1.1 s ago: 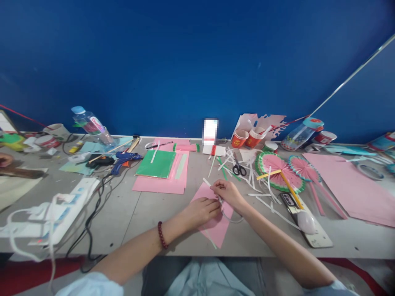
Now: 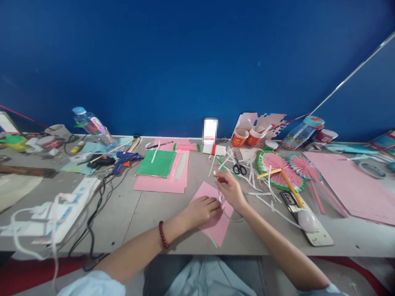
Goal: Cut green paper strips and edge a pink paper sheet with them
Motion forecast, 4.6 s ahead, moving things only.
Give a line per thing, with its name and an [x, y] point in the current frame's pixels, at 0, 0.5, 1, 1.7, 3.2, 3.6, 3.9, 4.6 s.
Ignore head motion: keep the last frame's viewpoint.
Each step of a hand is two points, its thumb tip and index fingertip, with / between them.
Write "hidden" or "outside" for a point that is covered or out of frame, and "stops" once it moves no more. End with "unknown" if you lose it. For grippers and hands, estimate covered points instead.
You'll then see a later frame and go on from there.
roll of white double-sided tape: [232, 208] [231, 208] [232, 205] [231, 196] [230, 191] [228, 184] [224, 191] [225, 191]
left hand: [216, 212]/[221, 208] [219, 211]/[217, 208] [226, 202]/[221, 205] [237, 214]/[224, 209] [237, 201]/[238, 204] [216, 188]/[213, 177] [213, 190]/[212, 189] [206, 185]/[205, 190]
right hand: [218, 182]/[215, 177] [225, 180]/[219, 179] [230, 178]/[224, 176] [239, 177]/[235, 174] [232, 187]/[229, 193] [224, 194]/[225, 197] [219, 199]/[221, 204] [217, 191]/[216, 192]

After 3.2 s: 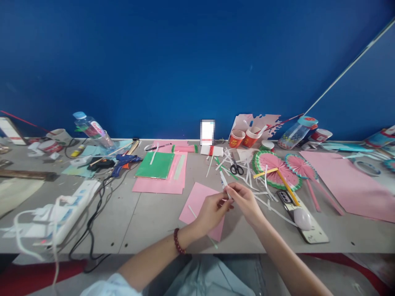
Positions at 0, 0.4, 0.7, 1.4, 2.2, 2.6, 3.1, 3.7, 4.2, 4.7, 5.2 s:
small pink paper sheet: [204, 212] [204, 212] [204, 212] [204, 212] [220, 210] [221, 210] [221, 207] stops
left hand: [233, 200]/[234, 203] [212, 188]/[210, 177] [210, 191]/[209, 189] [203, 186]/[202, 190] [210, 210]/[212, 205] [207, 189]/[208, 191] [206, 189]/[209, 190] [203, 190]/[205, 177] [202, 190]/[204, 180] [211, 207]/[214, 199] [210, 207]/[213, 200]
right hand: [228, 187]/[226, 193] [220, 194]/[222, 197] [216, 199]/[218, 204] [214, 191]/[214, 193] [213, 188]/[214, 190] [213, 190]/[213, 191] [216, 190]/[217, 190] [208, 189]/[208, 189] [211, 187]/[211, 190] stops

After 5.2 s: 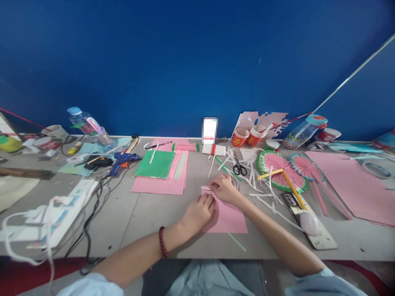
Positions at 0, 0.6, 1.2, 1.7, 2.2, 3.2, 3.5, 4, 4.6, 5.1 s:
left hand: [212, 208]/[215, 201] [209, 207]/[214, 201] [210, 208]/[215, 201] [212, 208]/[215, 201] [214, 209]/[211, 198] [214, 209]/[211, 194] stops
right hand: [214, 186]/[212, 191] [214, 186]/[212, 190] [215, 186]/[212, 191] [214, 186]/[211, 190] [214, 186]/[211, 190] [213, 186]/[211, 190] [213, 187]/[211, 190] [212, 186]/[211, 190] [213, 186]/[210, 183] [213, 185]/[212, 185]

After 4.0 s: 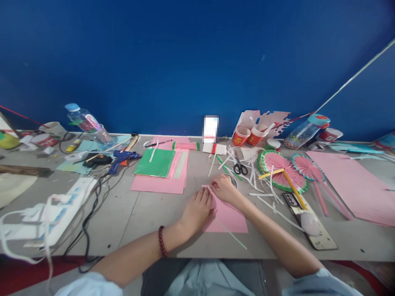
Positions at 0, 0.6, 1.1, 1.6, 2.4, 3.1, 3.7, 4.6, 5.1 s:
right hand: [212, 185]/[211, 189] [213, 185]/[210, 183] [213, 184]/[212, 185] [214, 184]/[212, 185] [212, 185]/[214, 185] [220, 186]/[220, 188] [220, 184]/[220, 188] [220, 186]/[222, 188] [224, 184]/[222, 185]

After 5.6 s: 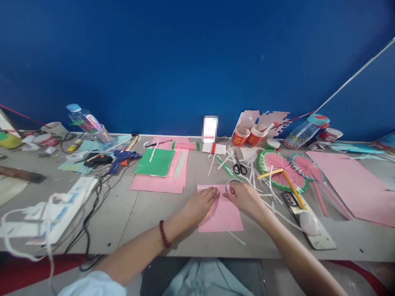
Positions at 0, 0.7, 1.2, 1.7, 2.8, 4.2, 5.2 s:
small pink paper sheet: [220, 208] [220, 208] [220, 208] [220, 208] [220, 208] [212, 212] [213, 212]
right hand: [226, 193]/[232, 195] [229, 192]/[229, 193] [227, 187]/[227, 185] [228, 186]/[228, 186] [227, 185]/[226, 187] [224, 188]/[226, 185] [231, 186]/[228, 187]

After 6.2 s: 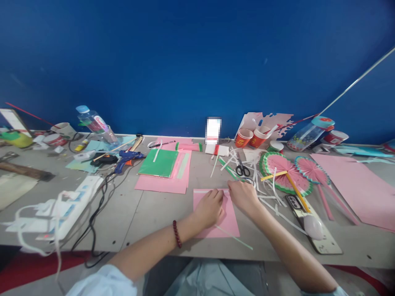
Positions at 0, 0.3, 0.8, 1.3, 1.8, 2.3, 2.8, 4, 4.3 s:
black-handled scissors: [241, 168] [241, 168] [241, 168] [241, 168] [240, 167] [248, 170] [256, 168] [252, 224] [252, 219]
left hand: [222, 207]/[224, 200] [222, 206]/[227, 196] [226, 208]/[228, 196] [227, 208]/[228, 197] [227, 207]/[230, 192] [224, 197]/[225, 189] [223, 195]/[223, 192] [230, 189]/[230, 191] [228, 189]/[229, 190]
right hand: [234, 188]/[231, 190] [233, 189]/[232, 190] [236, 191]/[232, 190] [236, 193]/[232, 189] [243, 171]/[245, 171] [250, 172]/[253, 172] [259, 173]/[261, 169] [248, 217]/[249, 232] [250, 217]/[251, 231]

